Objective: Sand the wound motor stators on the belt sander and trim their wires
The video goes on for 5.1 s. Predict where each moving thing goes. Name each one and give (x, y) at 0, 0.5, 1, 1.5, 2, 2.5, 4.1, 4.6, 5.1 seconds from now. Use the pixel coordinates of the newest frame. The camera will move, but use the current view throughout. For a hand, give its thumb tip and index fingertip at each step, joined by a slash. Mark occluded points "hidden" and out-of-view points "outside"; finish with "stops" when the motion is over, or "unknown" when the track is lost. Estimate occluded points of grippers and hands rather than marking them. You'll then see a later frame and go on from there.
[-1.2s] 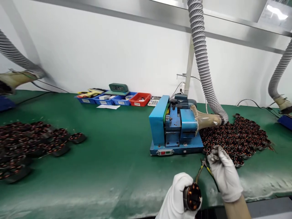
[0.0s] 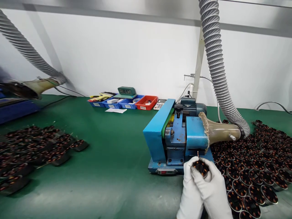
copper-wound motor stator: (200, 169) (200, 157) (201, 196) (197, 209) outside (198, 210) (197, 160) (199, 200) (203, 216)
left hand: (197, 166)/(195, 161) (198, 157)/(195, 152) outside/(206, 185) (197, 197)/(203, 198) outside/(201, 208) (203, 212)/(198, 190) (192, 151)/(190, 153) (210, 201)/(196, 180) unknown
right hand: (192, 166)/(196, 159) (192, 154)/(195, 150) (203, 213)/(206, 203) (200, 215)/(201, 209) (208, 198)/(208, 200) (226, 171)/(221, 169) (191, 157)/(195, 153) (205, 187)/(206, 195) (203, 192)/(202, 189)

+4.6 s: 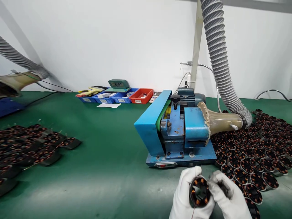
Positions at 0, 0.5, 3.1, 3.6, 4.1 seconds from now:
copper-wound motor stator: (200, 192) (204, 205) hidden (41, 169) (41, 169)
copper-wound motor stator: hidden outside (254, 212) (232, 206) (200, 197)
right hand: (207, 181)/(208, 189) (205, 187)/(203, 183) (244, 218)/(243, 217) unknown

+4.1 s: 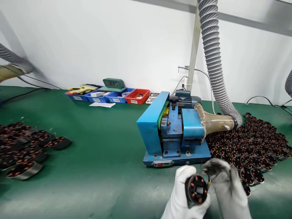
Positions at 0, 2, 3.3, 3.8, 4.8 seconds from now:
copper-wound motor stator: (197, 189) (204, 215) (193, 146) (192, 152) (199, 191)
left hand: (203, 191)/(193, 170) (202, 214)/(202, 186) (194, 144)/(186, 146) (190, 147)/(183, 150) unknown
right hand: (223, 168)/(215, 164) (211, 188)/(208, 182) (188, 147)/(191, 144) (187, 155)/(193, 149) (211, 169)/(210, 171)

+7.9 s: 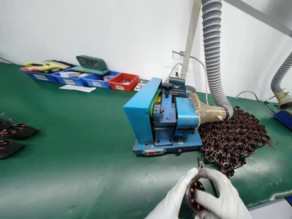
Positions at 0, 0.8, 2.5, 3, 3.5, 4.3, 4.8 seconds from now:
copper-wound motor stator: (196, 195) (191, 189) (190, 184) (198, 187) (188, 159) (186, 136) (186, 170)
right hand: (198, 202)/(193, 192) (214, 157)/(207, 159) (219, 164)/(209, 160) (208, 165)/(202, 159) (188, 163)/(190, 147) (183, 137)/(184, 134) unknown

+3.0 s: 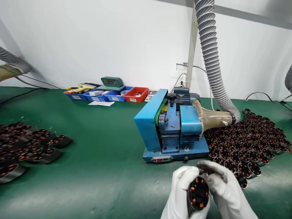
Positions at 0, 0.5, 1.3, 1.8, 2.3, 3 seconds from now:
copper-wound motor stator: (198, 193) (191, 165) (191, 143) (191, 179) (192, 197) (192, 154)
left hand: (200, 195)/(197, 172) (199, 167)/(184, 154) (191, 142)/(187, 139) (196, 178)/(189, 162) (200, 201)/(188, 172) (192, 155)/(186, 147)
right hand: (210, 171)/(205, 166) (191, 169)/(195, 153) (187, 143)/(190, 140) unknown

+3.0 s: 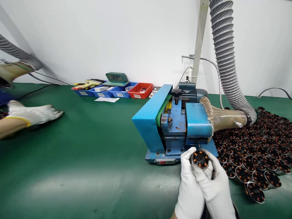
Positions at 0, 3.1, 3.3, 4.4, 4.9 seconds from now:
copper-wound motor stator: (229, 170) (205, 205) (200, 169) (204, 196) (206, 211)
left hand: (200, 161)/(193, 150) outside/(202, 189) (206, 176)/(192, 157) (217, 214)/(207, 180) unknown
right hand: (192, 165)/(199, 151) (236, 183)/(227, 176) (191, 175)/(199, 157) unknown

